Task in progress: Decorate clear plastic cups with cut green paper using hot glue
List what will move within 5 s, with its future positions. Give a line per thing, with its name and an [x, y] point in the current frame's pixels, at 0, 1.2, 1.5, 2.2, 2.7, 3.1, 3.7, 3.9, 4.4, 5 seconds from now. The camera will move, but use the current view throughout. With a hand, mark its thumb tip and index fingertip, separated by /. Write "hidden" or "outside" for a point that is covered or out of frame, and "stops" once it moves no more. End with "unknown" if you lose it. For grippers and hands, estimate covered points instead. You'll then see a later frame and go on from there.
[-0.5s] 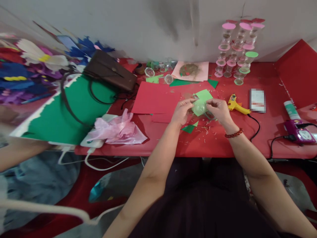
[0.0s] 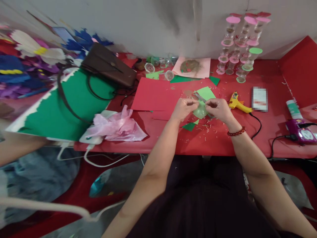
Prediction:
clear plastic cup with light green paper: [200, 110] [202, 103] [202, 102] [203, 100] [199, 102] [201, 99] [201, 100] [202, 101] [201, 106] [204, 109]
left hand: [199, 105]/[199, 105] [198, 96]/[197, 98] [202, 100]/[198, 95] [202, 99]/[199, 95] [200, 99]/[195, 95] [204, 101]/[199, 94] [205, 103]/[201, 95] [206, 103]/[202, 95] [198, 101]/[200, 103] [201, 104]/[202, 107]
right hand: [206, 108]/[206, 109] [208, 102]/[210, 105] [207, 102]/[209, 104] [207, 102]/[208, 104] [207, 100]/[205, 101] [211, 94]/[208, 93] [211, 96]/[207, 97] [210, 100]/[210, 102] [208, 104]/[208, 106] [207, 106]/[208, 110]

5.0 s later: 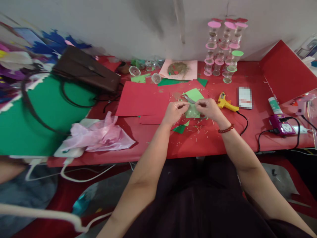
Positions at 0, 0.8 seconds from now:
clear plastic cup with light green paper: [193, 110] [193, 100]
left hand: [190, 106]/[191, 109] [189, 102]/[190, 96]
right hand: [196, 108]/[197, 111] [198, 101]/[199, 102]

